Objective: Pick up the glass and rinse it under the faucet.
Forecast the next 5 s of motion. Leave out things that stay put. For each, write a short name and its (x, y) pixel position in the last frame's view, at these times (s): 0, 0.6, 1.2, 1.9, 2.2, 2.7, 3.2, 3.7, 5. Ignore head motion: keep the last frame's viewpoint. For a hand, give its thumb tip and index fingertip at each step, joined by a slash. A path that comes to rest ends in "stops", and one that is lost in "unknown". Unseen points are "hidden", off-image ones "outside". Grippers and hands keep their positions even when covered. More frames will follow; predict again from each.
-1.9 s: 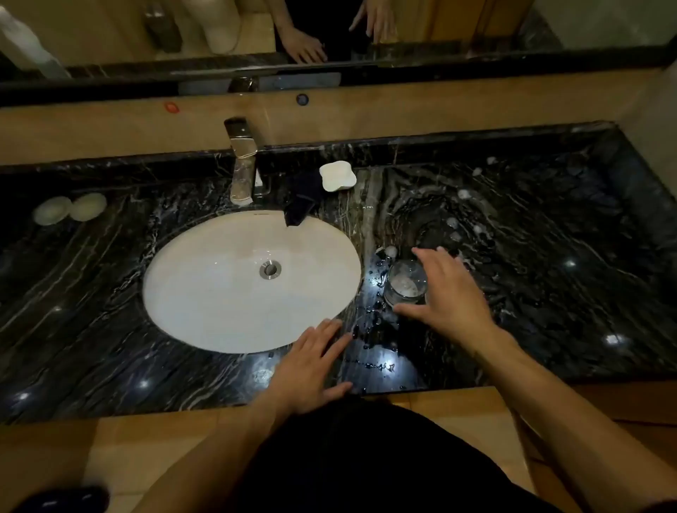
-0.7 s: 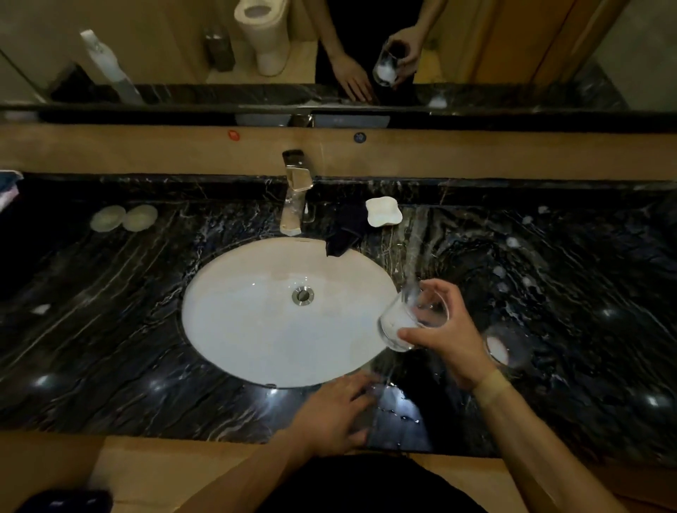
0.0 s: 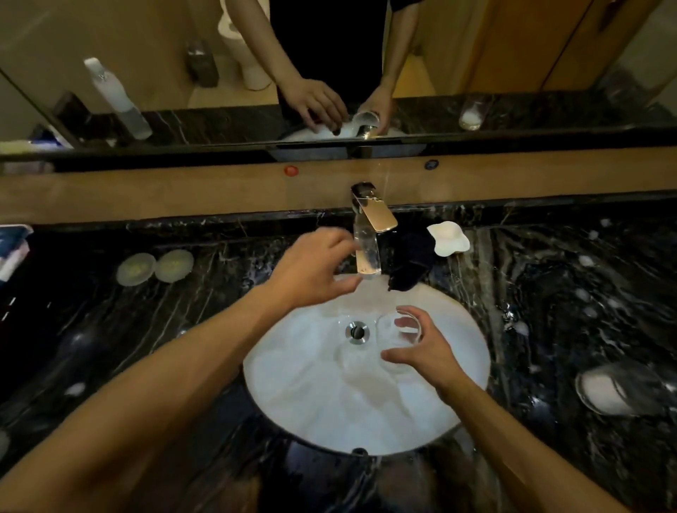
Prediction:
clear drinking glass: (398, 338) (372, 302) (371, 300) (366, 298) (373, 291) (365, 299) (357, 356) (359, 340) (364, 295)
left hand: (360, 280)/(359, 249) (378, 235)/(384, 206) (366, 225)/(366, 187) (243, 351)/(220, 327) stops
right hand: (381, 356)/(397, 311) (356, 315)/(375, 278) (354, 317)/(373, 276) (352, 313)/(369, 277) (353, 301)/(379, 269) (349, 313)/(369, 279) (353, 332)/(356, 348) (352, 325)/(356, 320) (348, 302)/(365, 272)

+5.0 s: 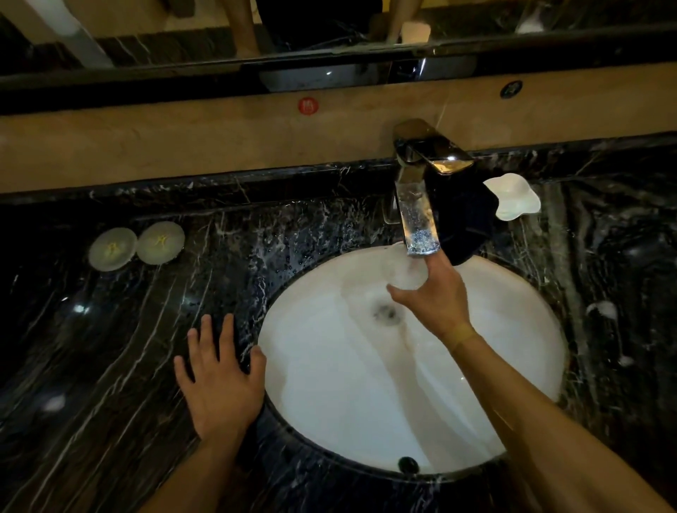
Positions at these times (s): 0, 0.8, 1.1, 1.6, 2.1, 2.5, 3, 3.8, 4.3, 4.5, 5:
clear drinking glass: (407, 275) (413, 263) (414, 293) (413, 272) (394, 281) (424, 284) (406, 341) (398, 283) (414, 297) (402, 282) (409, 292)
right hand: (386, 285)/(407, 245) (388, 274)/(421, 236) (404, 299)/(408, 267) (394, 286)/(418, 245) (382, 297)/(399, 255) (406, 293)/(426, 255) (400, 308)/(388, 321) (372, 296)/(393, 254) (394, 288)/(407, 263) (384, 284)/(406, 244) (388, 292)/(406, 256)

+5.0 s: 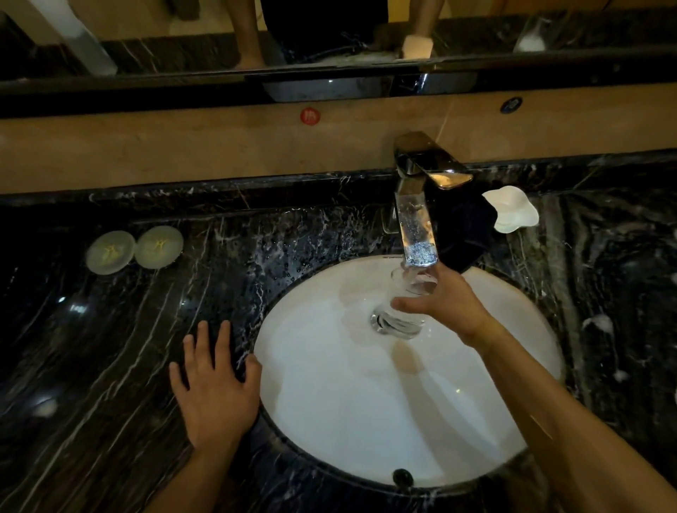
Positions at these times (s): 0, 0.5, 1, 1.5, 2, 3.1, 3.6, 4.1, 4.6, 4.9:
clear drinking glass: (407, 303) (416, 299) (406, 275) (397, 295) (415, 306) (395, 289) (406, 280) (427, 288) (401, 288) (408, 275)
right hand: (386, 302)/(404, 266) (393, 299)/(414, 263) (382, 286)/(409, 249) (381, 304)/(396, 269) (395, 309)/(408, 273) (391, 275)/(401, 261) (424, 256)/(411, 265) (433, 271)/(400, 284) (411, 272)/(405, 268) (422, 256)/(399, 265)

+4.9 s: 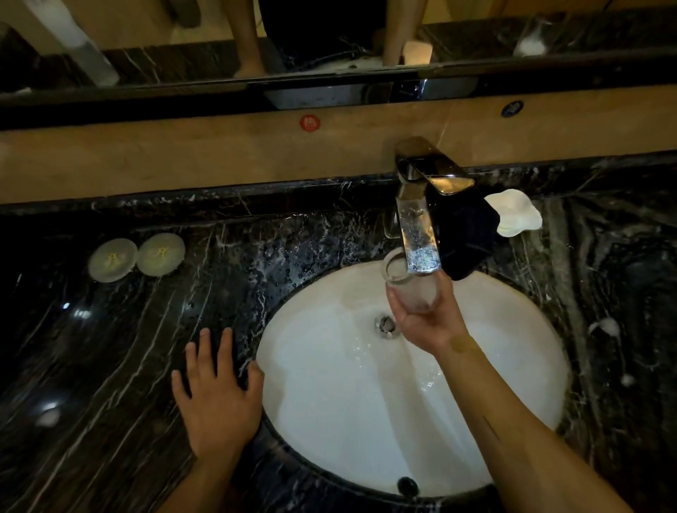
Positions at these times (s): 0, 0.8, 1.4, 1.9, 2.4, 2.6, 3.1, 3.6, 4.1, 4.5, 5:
clear drinking glass: (410, 280) (409, 304) (409, 301) (399, 309) (401, 309) (400, 310) (394, 312) (409, 288) (445, 337) (469, 367) (537, 358)
left hand: (252, 366)/(224, 336) (253, 367)/(225, 336) (252, 366)/(224, 335) (252, 366)/(225, 335) (251, 366)/(224, 335) (251, 366)/(224, 335) (252, 367)/(224, 335) (251, 367)/(224, 335) (253, 367)/(224, 335) (261, 366)/(230, 339) (485, 232)/(468, 160)
right hand: (425, 260)/(401, 270) (386, 314)/(411, 277) (388, 317)/(409, 275) (382, 320)/(404, 281) (382, 322)/(402, 283) (382, 320)/(405, 282) (397, 293)/(392, 294) (426, 271)/(392, 293) (467, 312)/(435, 322) (492, 342)/(452, 379) (531, 377)/(561, 323)

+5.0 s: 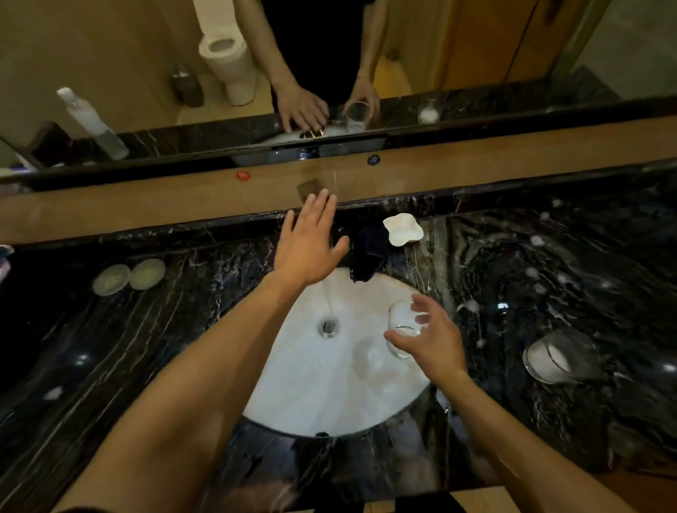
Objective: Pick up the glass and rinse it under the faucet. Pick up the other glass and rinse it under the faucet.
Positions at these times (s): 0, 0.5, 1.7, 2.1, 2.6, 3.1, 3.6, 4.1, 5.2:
clear drinking glass: (407, 327) (468, 322) (524, 297) (522, 306) stops
clear drinking glass: (561, 358) (561, 358) (561, 358) (561, 358) (560, 355) (513, 357) (358, 327) (326, 283) (330, 294)
left hand: (344, 235)/(329, 192) (352, 258)/(330, 211) (487, 449)/(478, 391) (486, 450)/(476, 393) (485, 448)/(472, 394) (465, 420)/(457, 400) (309, 272)/(293, 271) (322, 230)/(327, 195) (219, 315)/(201, 301)
right hand: (385, 332)/(412, 297) (455, 333)/(477, 289) (517, 304)/(538, 268) (549, 284)/(554, 270) (544, 375)/(567, 331) (495, 372)/(515, 330) (345, 351)/(355, 311) (310, 300)/(324, 260) (313, 308)/(330, 268)

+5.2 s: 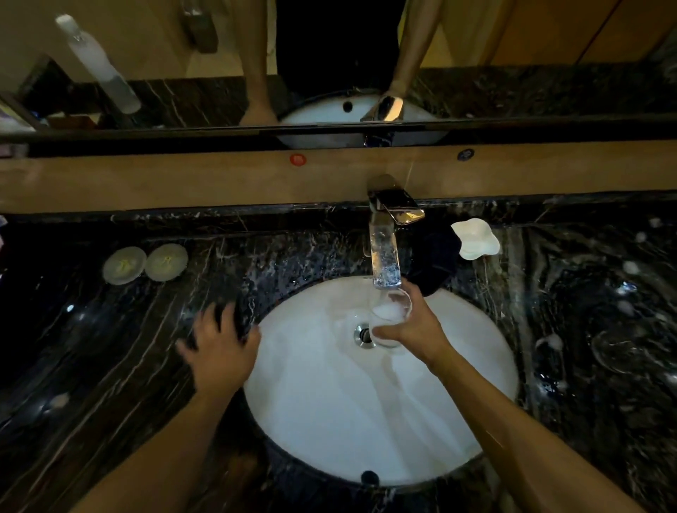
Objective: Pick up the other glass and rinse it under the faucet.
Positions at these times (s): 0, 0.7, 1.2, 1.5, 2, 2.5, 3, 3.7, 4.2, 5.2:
clear drinking glass: (389, 314) (372, 306) (373, 318) (383, 296) (368, 347) (364, 334) (385, 312) (389, 303) (382, 302) (383, 307)
left hand: (255, 326)/(231, 303) (246, 345)/(226, 315) stops
right hand: (371, 330)/(392, 283) (357, 320)/(384, 279) (363, 338)/(375, 290) (366, 313)/(390, 273) (362, 323)/(355, 341) (357, 324)/(365, 317) (371, 320)/(393, 286) (374, 316)/(393, 277) (362, 311)/(388, 276) (364, 322)/(388, 283)

